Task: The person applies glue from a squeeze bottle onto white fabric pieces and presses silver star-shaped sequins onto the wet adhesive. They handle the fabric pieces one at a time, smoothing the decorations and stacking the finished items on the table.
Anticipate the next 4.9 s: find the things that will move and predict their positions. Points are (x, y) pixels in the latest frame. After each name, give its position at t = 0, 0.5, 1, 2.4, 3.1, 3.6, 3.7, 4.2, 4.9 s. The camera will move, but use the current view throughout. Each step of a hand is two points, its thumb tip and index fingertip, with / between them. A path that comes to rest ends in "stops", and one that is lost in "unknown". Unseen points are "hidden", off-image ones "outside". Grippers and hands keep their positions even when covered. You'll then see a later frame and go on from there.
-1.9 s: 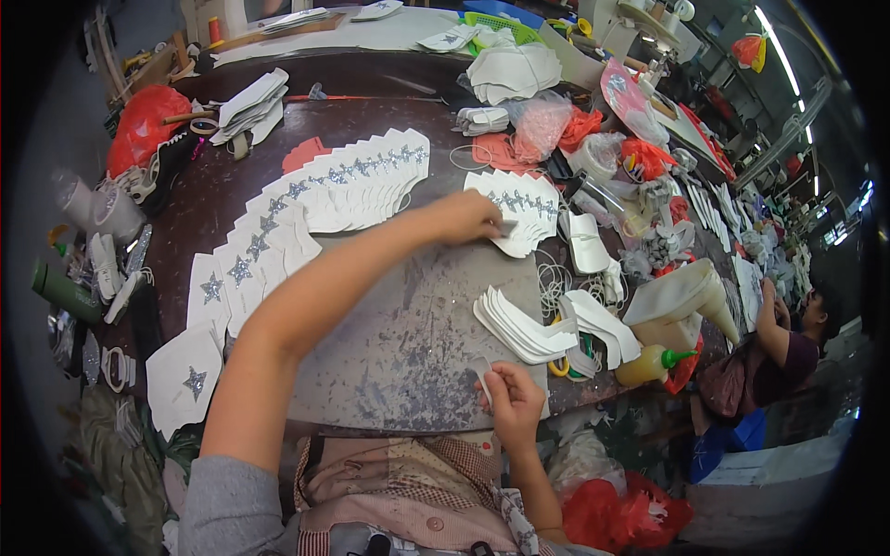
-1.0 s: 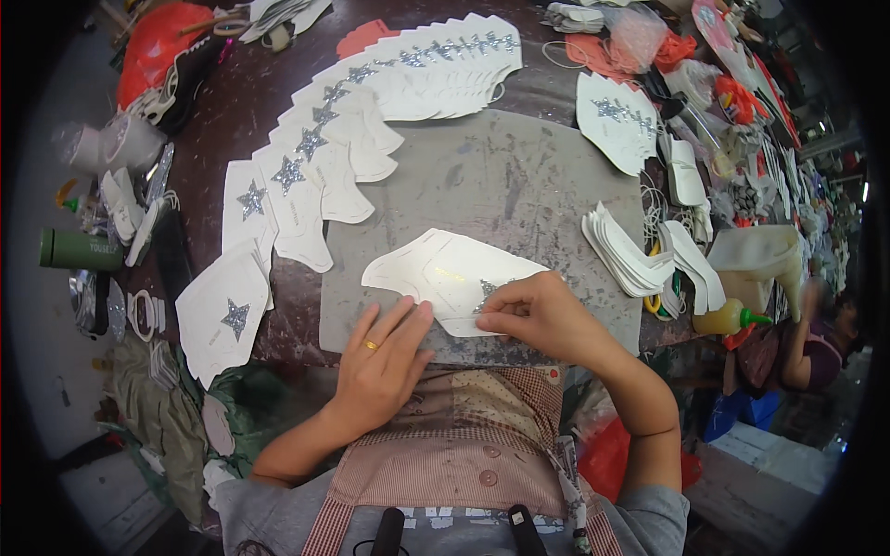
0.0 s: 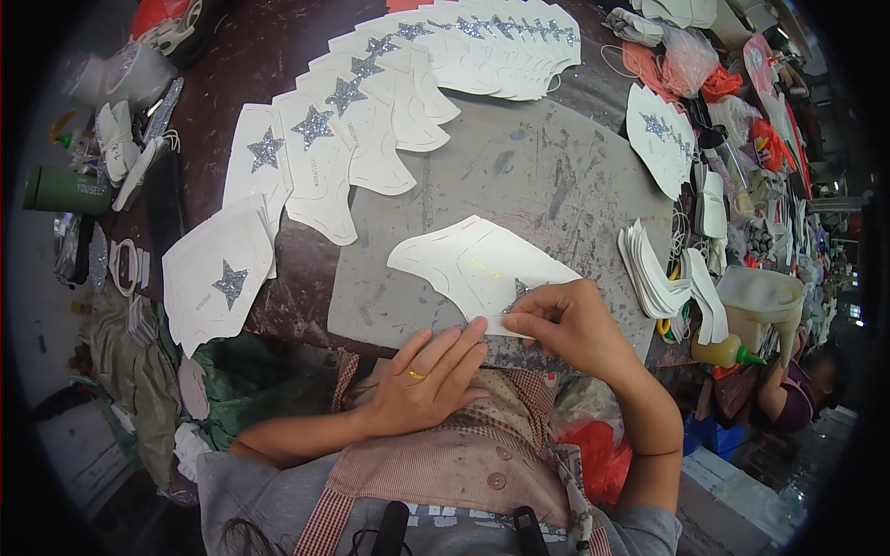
white fabric panel with silver star: (480, 271) (486, 277) (481, 277) (507, 281) (204, 279) stops
white fabric panel with silver star: (655, 138) (655, 138) (655, 138) (655, 138) (655, 138) (643, 134) (647, 133) (645, 221) (480, 291)
narrow white fabric strip: (503, 327) (530, 328) (518, 327) hidden hidden hidden hidden hidden hidden
narrow white fabric strip: hidden hidden hidden hidden (667, 259) (582, 307) (582, 306) (593, 316) (481, 349)
left hand: (482, 388)/(478, 343) (481, 379)/(493, 338) (531, 400)/(539, 336) (509, 273)/(529, 244) (339, 212)/(345, 148) (628, 139)/(600, 111) (625, 138)/(603, 109) (629, 171)/(641, 151) (411, 341)/(435, 319)
right hand: (514, 323)/(517, 323) (557, 340)/(567, 327) (555, 333)/(564, 321) (619, 270)/(628, 257) (673, 266)/(674, 265) (596, 314)/(602, 304) (595, 313)/(602, 304) (593, 329)/(603, 312) (492, 348)/(495, 346)

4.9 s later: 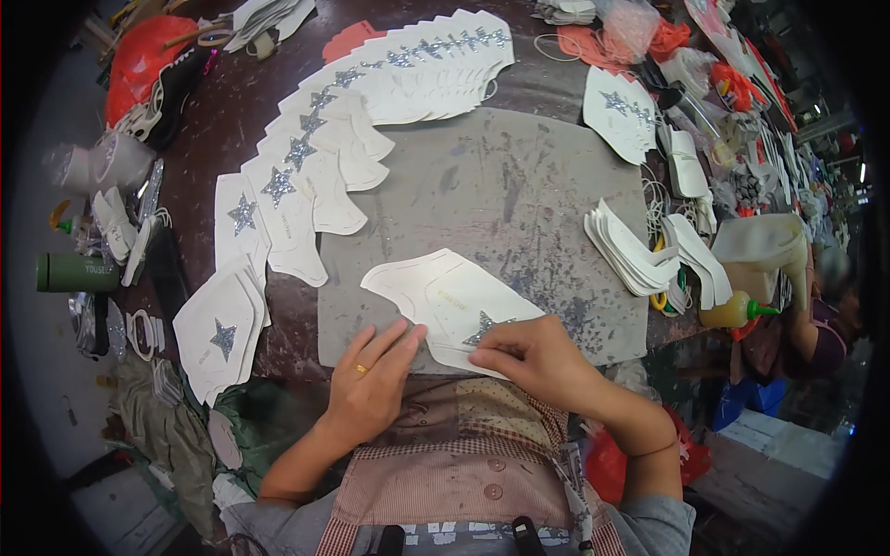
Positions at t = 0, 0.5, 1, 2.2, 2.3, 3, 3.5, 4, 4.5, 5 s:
white fabric panel with silver star: (452, 306) (453, 305) (462, 308) (465, 314) (466, 314) (463, 301) (466, 304) (480, 329) (216, 335) (216, 335)
narrow white fabric strip: (466, 360) (476, 361) (491, 368) (492, 362) (492, 362) (448, 346) hidden hidden hidden hidden
narrow white fabric strip: hidden hidden hidden hidden hidden hidden hidden (611, 225) (685, 265) (598, 288)
left hand: (400, 363)/(414, 339) (455, 416)/(446, 374) (454, 415)/(446, 365) (503, 411)/(524, 370) (504, 410)/(525, 369) (424, 376)/(423, 342) (417, 355)/(419, 304) (475, 330)/(488, 306) (186, 290)/(165, 258) (598, 122)/(565, 91)
right hand: (475, 358)/(481, 355) (482, 355)/(490, 355) (521, 379)/(528, 360) (559, 342)/(570, 318) (560, 339)/(571, 315) (467, 365)/(445, 340) (472, 374)/(445, 344) (623, 251)/(627, 234) (682, 272)/(685, 267) (598, 292)/(596, 289)

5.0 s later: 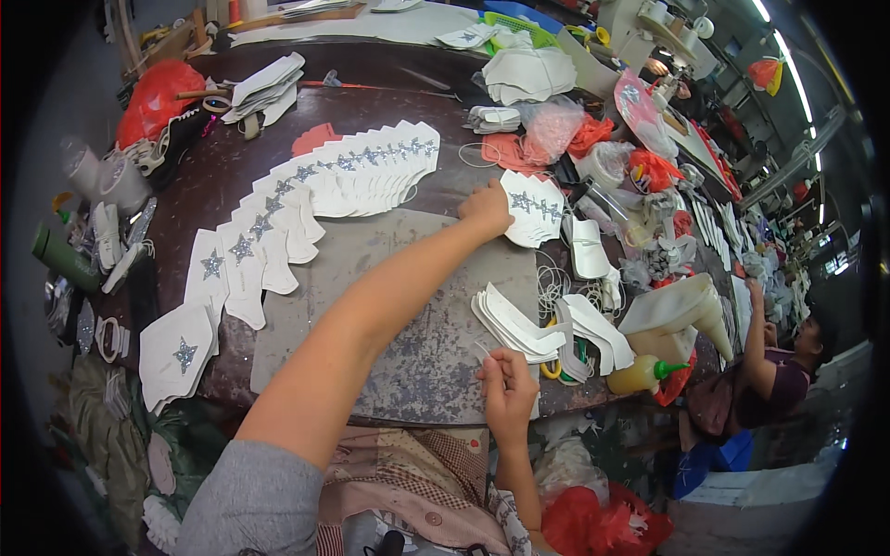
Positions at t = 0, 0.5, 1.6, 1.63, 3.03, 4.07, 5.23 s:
white fabric panel with silver star: (526, 210) (454, 273) (366, 370) (366, 370) (366, 376) (389, 381) (167, 349)
narrow white fabric strip: (489, 357) (513, 369) (371, 415) (370, 415) (396, 417) hidden hidden
left hand: (509, 220)/(484, 194) (421, 237)/(421, 235) (345, 455)/(351, 434) (349, 456)/(355, 434) (369, 442)/(382, 413) (392, 392)/(415, 363) (510, 223)/(492, 207)
right hand: (488, 360)/(488, 358) (513, 362)/(516, 358) (372, 410)/(386, 413) (373, 410)/(386, 414) (418, 417)/(429, 413) (462, 383)/(469, 374) (532, 368)/(535, 366)

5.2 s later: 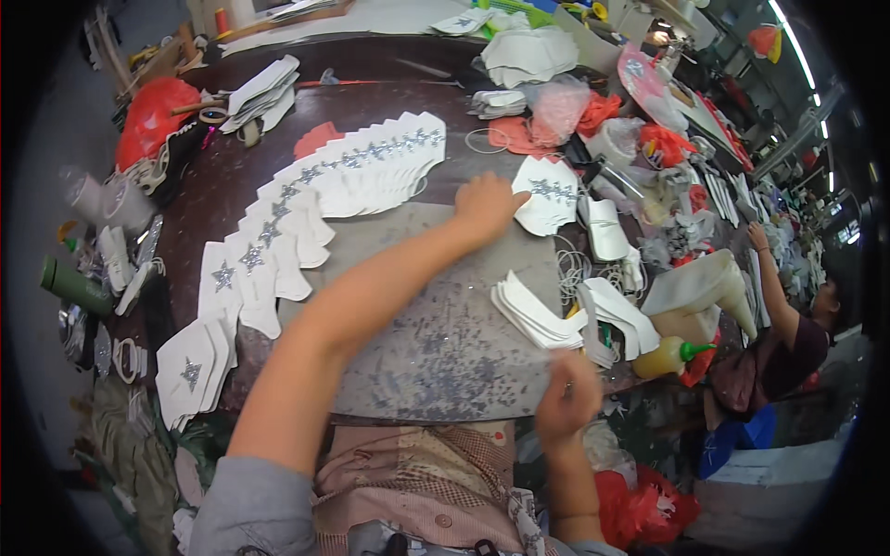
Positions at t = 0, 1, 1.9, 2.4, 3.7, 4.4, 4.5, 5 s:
white fabric panel with silver star: (541, 196) (394, 365) (385, 358) (384, 357) (386, 363) (390, 364) (403, 364) (235, 375)
narrow white fabric strip: (569, 382) (491, 377) (402, 406) (400, 405) (408, 407) hidden hidden hidden
left hand: (520, 208)/(500, 193) (360, 355)/(383, 328) (386, 450)/(381, 414) (388, 443)/(376, 403) (425, 458)/(442, 427) (424, 435)/(446, 405) (422, 374)/(440, 343) (201, 372)/(200, 357)
right hand: (554, 359)/(557, 357) (493, 387)/(495, 378) (402, 400)/(413, 401) (396, 396)/(408, 399) (445, 415)/(445, 401) (481, 372)/(494, 361) (471, 381)/(479, 371) (540, 313)/(542, 299)

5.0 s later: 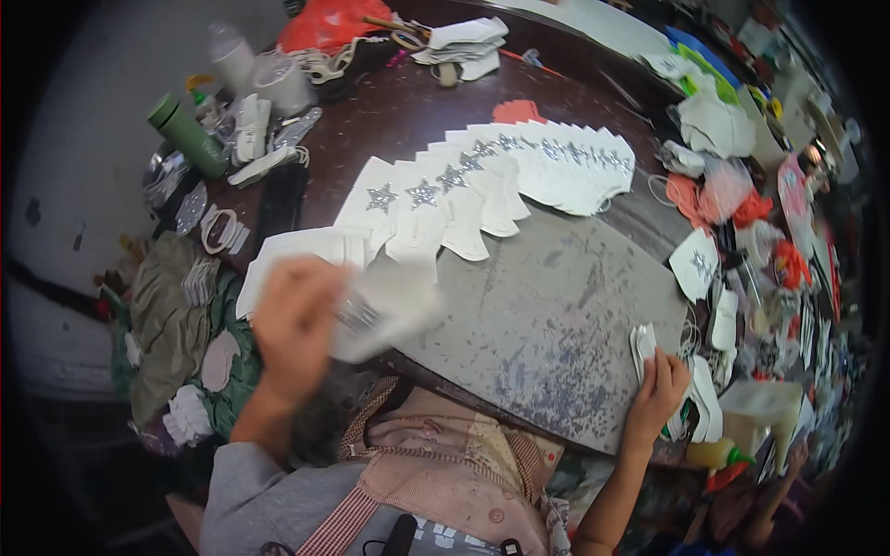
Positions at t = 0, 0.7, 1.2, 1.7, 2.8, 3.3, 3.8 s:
white fabric panel with silver star: (378, 306) (293, 275) stops
white fabric panel with silver star: (693, 264) (700, 268) (692, 205) (532, 363) (513, 345) (519, 354) (518, 354)
narrow white fabric strip: (647, 347) (651, 345) (656, 353) (607, 405) (514, 398) (521, 405) (521, 402)
left hand: (334, 286)/(342, 271) (679, 269)/(672, 246) (681, 200)/(673, 196) (521, 338)/(554, 333) (471, 440)/(480, 405) (470, 437)/(487, 395) (476, 430)/(505, 397)
right hand: (653, 364)/(660, 353) (648, 361)/(658, 354) (659, 372)/(667, 366) (612, 401)/(605, 401) (518, 388)/(525, 394) (554, 422)/(560, 416) (553, 412)/(558, 413)

